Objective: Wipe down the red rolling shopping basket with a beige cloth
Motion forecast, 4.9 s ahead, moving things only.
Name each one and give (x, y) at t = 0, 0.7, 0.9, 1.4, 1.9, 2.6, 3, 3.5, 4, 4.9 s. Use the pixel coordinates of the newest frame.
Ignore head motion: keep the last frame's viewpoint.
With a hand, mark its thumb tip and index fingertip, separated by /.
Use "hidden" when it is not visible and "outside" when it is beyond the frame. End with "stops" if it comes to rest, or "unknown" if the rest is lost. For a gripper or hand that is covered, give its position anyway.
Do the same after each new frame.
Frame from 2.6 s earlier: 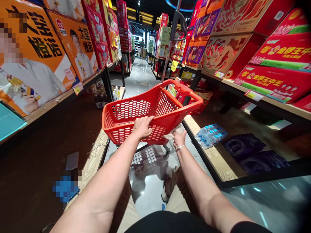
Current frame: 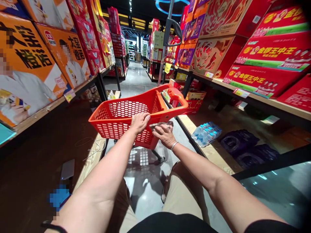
red rolling shopping basket: (138, 118) (136, 120) (136, 120) (137, 121) (138, 120) (140, 122) (142, 123) (141, 122) (142, 120) (135, 121)
beige cloth: (161, 126) (163, 116) (175, 112) (181, 107) (182, 109) (178, 99) (180, 97) hidden hidden (160, 125)
left hand: (149, 116)/(150, 116) (144, 118)/(147, 118) (144, 118)/(146, 119) (147, 119)/(144, 125) (146, 119)/(148, 119) (161, 124)/(159, 120) (162, 127)/(160, 121) (156, 126)/(156, 120) (153, 122)/(153, 117) (144, 120)/(147, 121)
right hand: (158, 134)/(152, 133) (156, 126)/(150, 125) (171, 120)/(164, 120) (185, 115)/(179, 106) (186, 116)/(179, 106) (180, 103)/(174, 97) (182, 101)/(180, 98) unknown

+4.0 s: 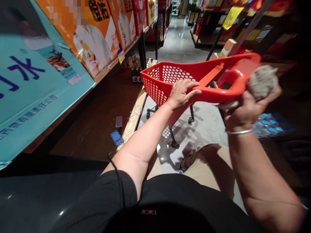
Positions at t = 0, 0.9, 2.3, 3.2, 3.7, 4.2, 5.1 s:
red rolling shopping basket: (187, 87) (179, 87) (179, 92) (191, 89) (197, 89) (204, 90) (200, 89)
beige cloth: hidden (218, 93) (205, 79) (201, 93) (241, 89) outside (268, 78)
left hand: (202, 91)/(199, 87) (190, 87)/(192, 90) (188, 105)/(191, 93) (187, 103)/(199, 84) unknown

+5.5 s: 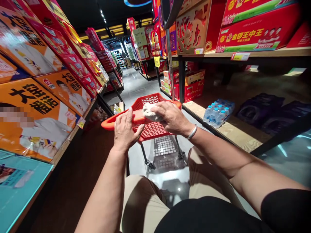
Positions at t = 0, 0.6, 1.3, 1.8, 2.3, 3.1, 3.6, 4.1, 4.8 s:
red rolling shopping basket: (148, 118) (145, 115) (142, 117) (140, 118) (141, 120) (139, 122) (145, 125) (153, 126) hidden
beige cloth: (152, 112) (157, 115) (155, 119) (160, 126) (164, 130) (150, 113) (156, 113) (108, 109) outside
left hand: (144, 124)/(135, 108) (157, 128)/(151, 119) (152, 125)/(149, 126) (150, 125)/(141, 127) (147, 126)/(140, 129) (143, 132)/(139, 134) (126, 133)/(128, 129) (128, 127)/(129, 129) unknown
right hand: (159, 119)/(149, 111) (163, 124)/(155, 115) (155, 131)/(155, 120) unknown

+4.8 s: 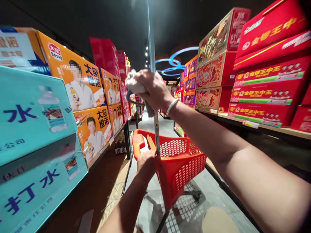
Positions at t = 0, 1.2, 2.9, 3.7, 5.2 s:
red rolling shopping basket: hidden (173, 160) (167, 156) (166, 157) (163, 155)
beige cloth: (137, 85) (143, 99) hidden (174, 164) (179, 155)
right hand: (140, 89)/(135, 77) (149, 102)/(140, 97) unknown

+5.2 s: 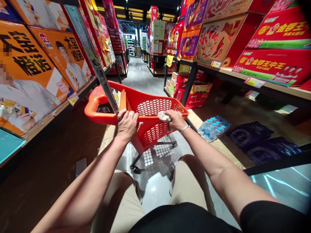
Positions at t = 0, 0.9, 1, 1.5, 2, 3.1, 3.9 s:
beige cloth: (164, 117) (177, 117) (169, 114) (164, 131) (138, 121) (129, 125) (121, 138)
left hand: (141, 122)/(139, 118) (133, 124)/(128, 121) (132, 128)/(126, 124) (123, 138)/(120, 131) (124, 141)/(122, 138) (126, 133)/(124, 134) (123, 136)/(125, 125)
right hand: (169, 122)/(163, 114) (179, 119)/(173, 110) (171, 115)/(166, 104) (166, 132)/(160, 129) (136, 122)/(137, 114) (129, 133)/(128, 123) (124, 146)/(120, 146)

